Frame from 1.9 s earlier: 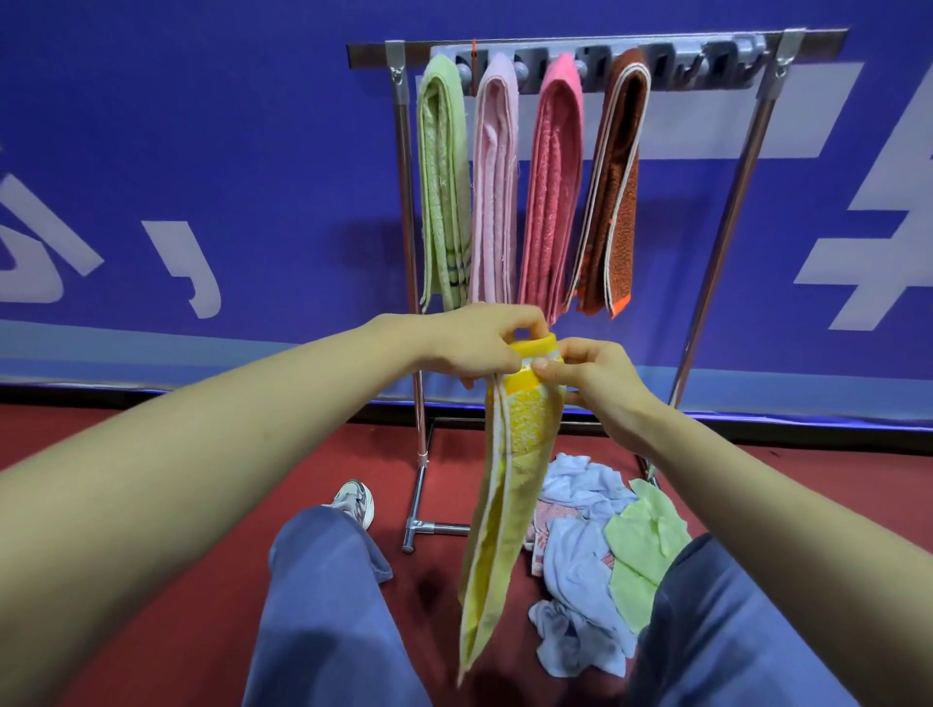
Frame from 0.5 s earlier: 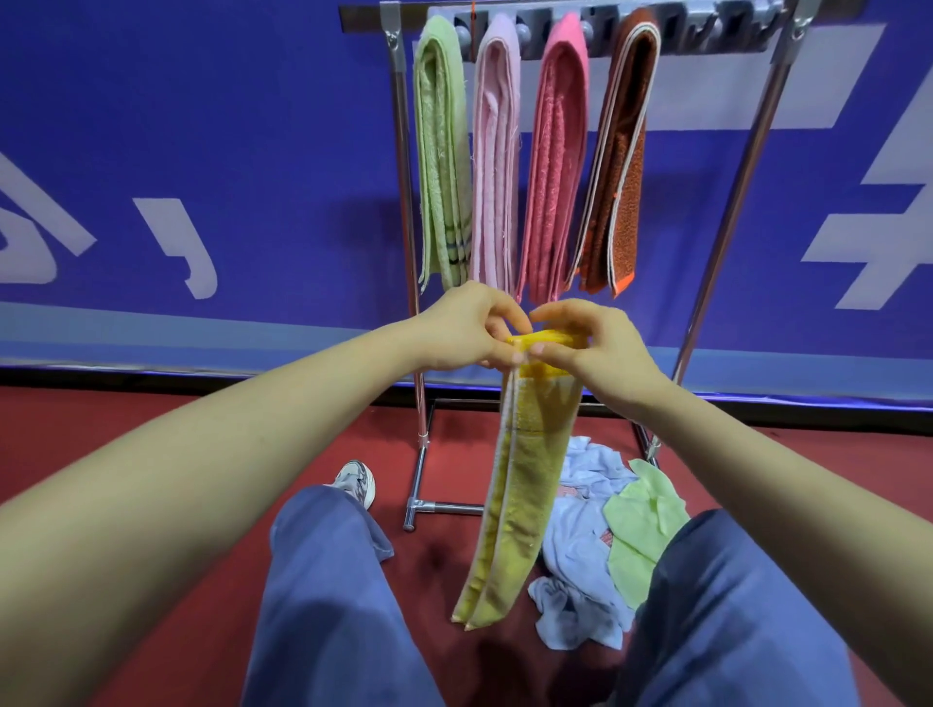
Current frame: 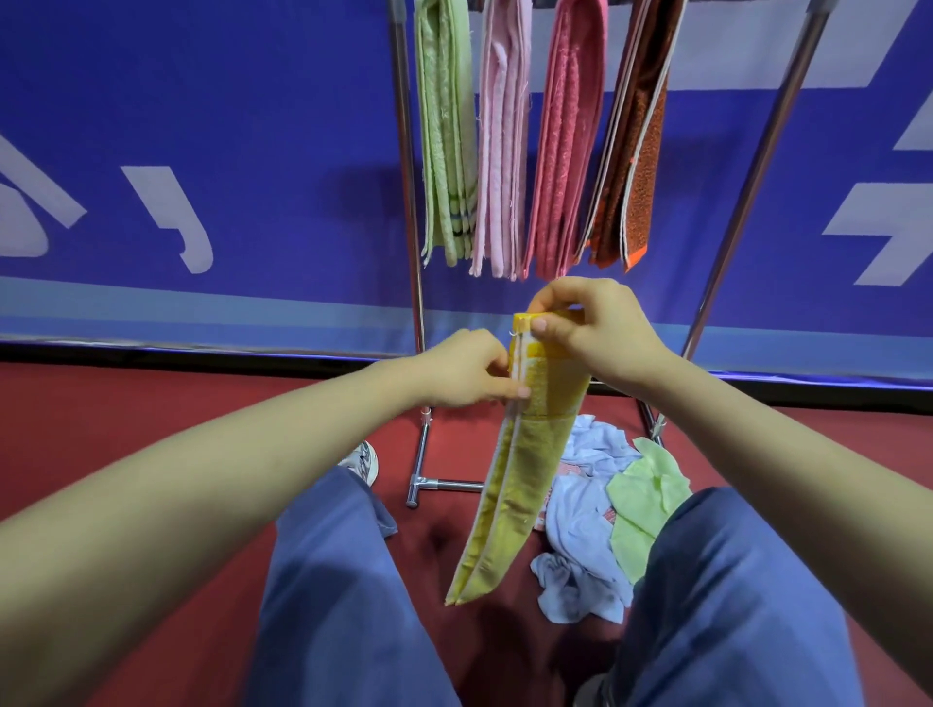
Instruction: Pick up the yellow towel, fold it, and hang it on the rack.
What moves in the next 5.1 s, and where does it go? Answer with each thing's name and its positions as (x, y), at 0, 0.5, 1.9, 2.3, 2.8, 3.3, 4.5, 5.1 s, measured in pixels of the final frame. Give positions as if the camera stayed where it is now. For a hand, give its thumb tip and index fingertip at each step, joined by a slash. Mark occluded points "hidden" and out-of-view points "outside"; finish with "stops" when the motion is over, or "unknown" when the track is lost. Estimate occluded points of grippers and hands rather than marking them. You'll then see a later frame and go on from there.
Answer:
yellow towel: (525, 455) (531, 423) (506, 352) (504, 354) (509, 360) (510, 355) (510, 361) (500, 350)
left hand: (528, 391)/(491, 394) (516, 347)/(501, 365) (510, 364)/(509, 364) (512, 379)/(506, 373) (532, 408)/(530, 393) (517, 375)/(532, 383) (506, 368)/(528, 387) (475, 343)/(498, 353)
right hand: (536, 324)/(532, 321) (546, 342)/(532, 368) (530, 387)/(525, 356) (529, 367)/(526, 360) (525, 361)/(524, 362) (523, 363)/(522, 365) (517, 373)/(512, 370) (523, 378)/(527, 371)

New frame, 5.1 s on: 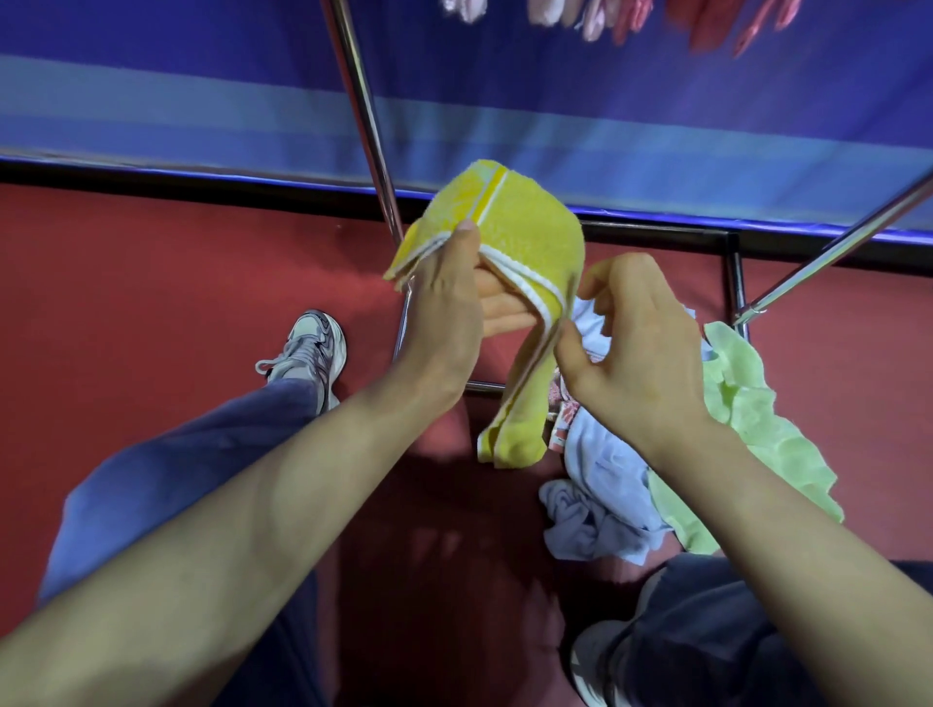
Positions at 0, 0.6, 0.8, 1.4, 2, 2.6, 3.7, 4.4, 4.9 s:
yellow towel: (528, 245) (509, 241) (521, 239) (535, 253) (531, 253) (539, 248) (536, 248) (565, 247) (558, 239)
left hand: (471, 225)/(524, 249) (449, 217)/(503, 237) (451, 222)/(503, 240) (451, 224)/(499, 241) (445, 223)/(490, 239) (480, 221)/(535, 249) (464, 208)/(514, 251) (494, 239)/(523, 262) (520, 276)/(534, 267)
right hand: (574, 317)/(586, 297) (595, 314)/(601, 302) (562, 317)/(578, 302) (585, 313)/(606, 328) (571, 332)/(589, 338) (565, 320)/(594, 348) (579, 309)/(606, 336) (584, 311)/(612, 334) (592, 305)/(643, 332)

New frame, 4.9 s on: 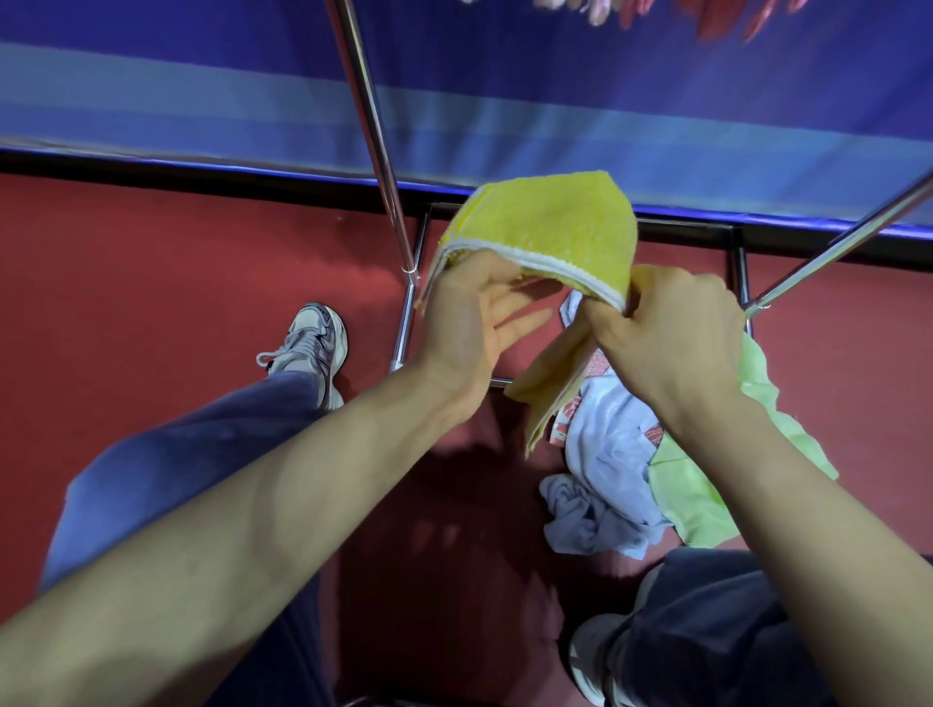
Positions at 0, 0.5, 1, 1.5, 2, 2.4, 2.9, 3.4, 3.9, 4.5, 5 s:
yellow towel: (561, 230) (584, 258) (568, 236) (564, 237) (573, 239) (563, 273) (573, 288) (576, 316) (552, 243) (571, 253) (556, 234)
left hand: (523, 268)/(537, 259) (602, 329)/(591, 340) (534, 261)/(550, 285) (550, 291)/(555, 288) (551, 285)/(554, 267) (537, 265)/(554, 236) (549, 246)/(565, 230) (556, 251)/(563, 276) (549, 283)/(582, 283) (562, 309)/(543, 301) (518, 225)/(540, 247)
right hand: (595, 298)/(646, 326) (583, 303)/(635, 319) (573, 308)/(590, 311) (585, 302)/(604, 311) (563, 317)/(582, 330) (594, 253)/(588, 285) (600, 259)/(563, 238) (606, 267)/(615, 244) (562, 317)/(574, 290) (602, 298)/(611, 258) (632, 308)/(632, 264)

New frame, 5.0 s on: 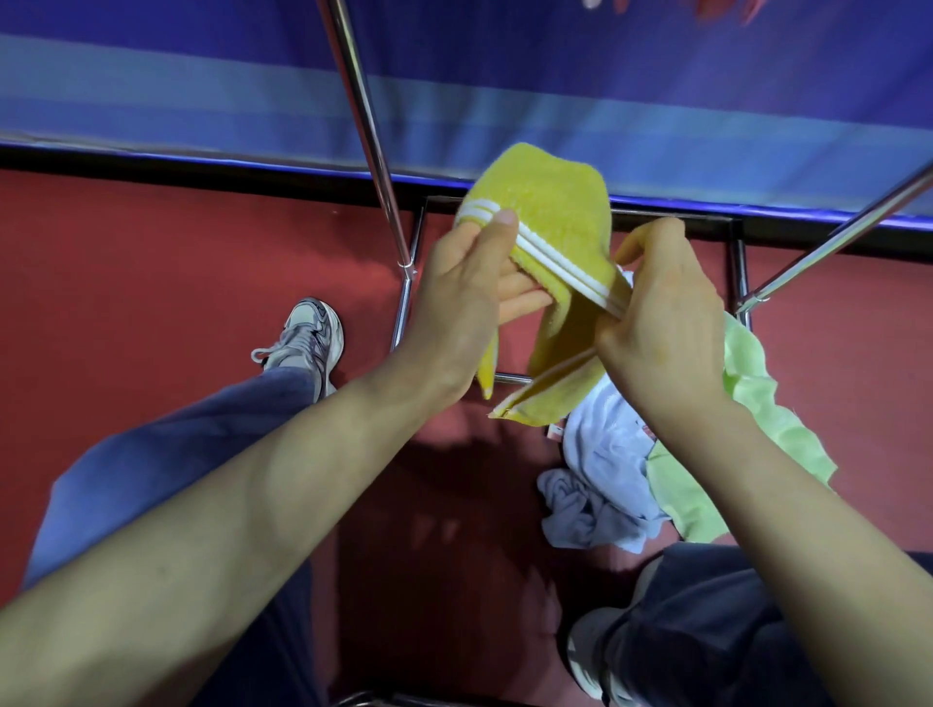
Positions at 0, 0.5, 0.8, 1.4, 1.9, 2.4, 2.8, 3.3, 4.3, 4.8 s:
yellow towel: (551, 226) (536, 219) (534, 214) (542, 224) (538, 227) (535, 229) (551, 241) (587, 318) (609, 305) (557, 314)
left hand: (512, 217)/(534, 240) (534, 249)/(525, 247) (532, 272)/(533, 243) (531, 283)/(523, 270) (528, 283)/(511, 278) (526, 287)/(508, 283) (545, 301)/(516, 299) (559, 310)/(563, 283) (570, 349)/(551, 367) (533, 247)/(548, 248)
right hand: (628, 302)/(629, 257) (563, 353)/(599, 330) (564, 296)/(577, 299) (572, 285)/(589, 284) (570, 301)/(593, 300) (553, 311)/(569, 307) (589, 293)/(578, 300) (603, 235)/(585, 273) (684, 200)/(617, 204) (564, 311)/(537, 305)

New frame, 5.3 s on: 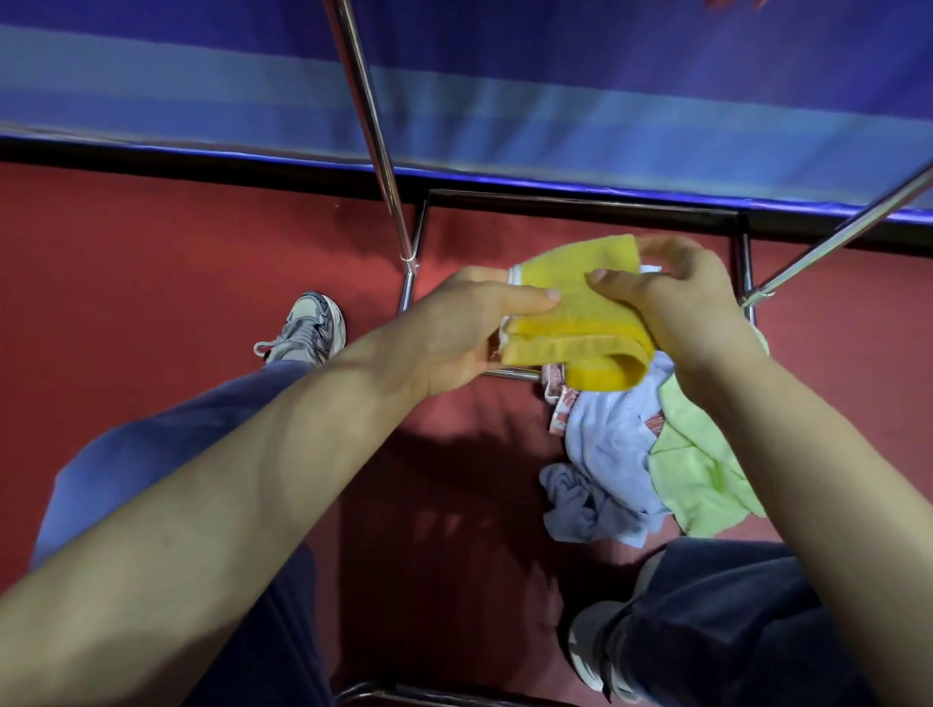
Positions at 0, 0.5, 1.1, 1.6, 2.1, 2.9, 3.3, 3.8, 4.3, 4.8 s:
yellow towel: (577, 311) (555, 295) (586, 300) (580, 294) (571, 300) (599, 329) (792, 416) hidden hidden hidden
left hand: (554, 310)/(568, 306) (527, 287)/(533, 285) (570, 313)/(560, 291) (522, 297)/(547, 266) (512, 293)/(538, 277) (531, 287)/(547, 279) (703, 198)/outside unknown
right hand: (587, 273)/(611, 251) (564, 311)/(557, 251) (628, 282)/(595, 266) (639, 271)/(633, 235) (637, 273)/(617, 259) (671, 290)/(704, 291) outside unknown

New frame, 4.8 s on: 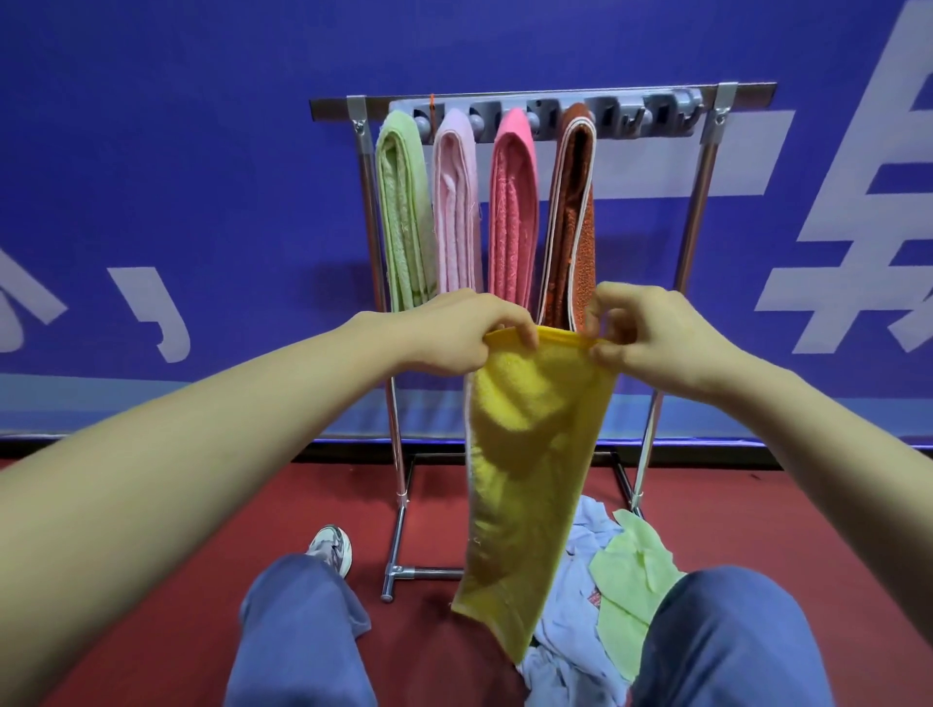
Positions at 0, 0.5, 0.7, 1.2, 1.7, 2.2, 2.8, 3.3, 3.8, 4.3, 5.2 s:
yellow towel: (528, 481) (520, 507) (523, 509) (544, 498) (533, 516) (550, 513) (544, 497) (552, 498) (550, 460) (563, 497) (437, 505)
left hand: (468, 340)/(537, 342) (487, 351)/(553, 344) (504, 363)/(525, 360) (524, 391)/(543, 363) (556, 408)/(593, 367) (539, 382)/(581, 337) (545, 362)/(552, 326) (543, 361)/(543, 340) (549, 450)/(545, 440) (548, 412)/(552, 421) (598, 397)/(583, 425)
right hand: (603, 356)/(594, 344) (567, 391)/(546, 387) (542, 378)/(536, 376) (546, 364)/(540, 365) (551, 361)/(548, 353) (572, 362)/(574, 340) (569, 346)/(585, 333) (567, 340)/(568, 325) (573, 290)/(575, 273) (562, 347)/(573, 293) (528, 392)/(503, 393)

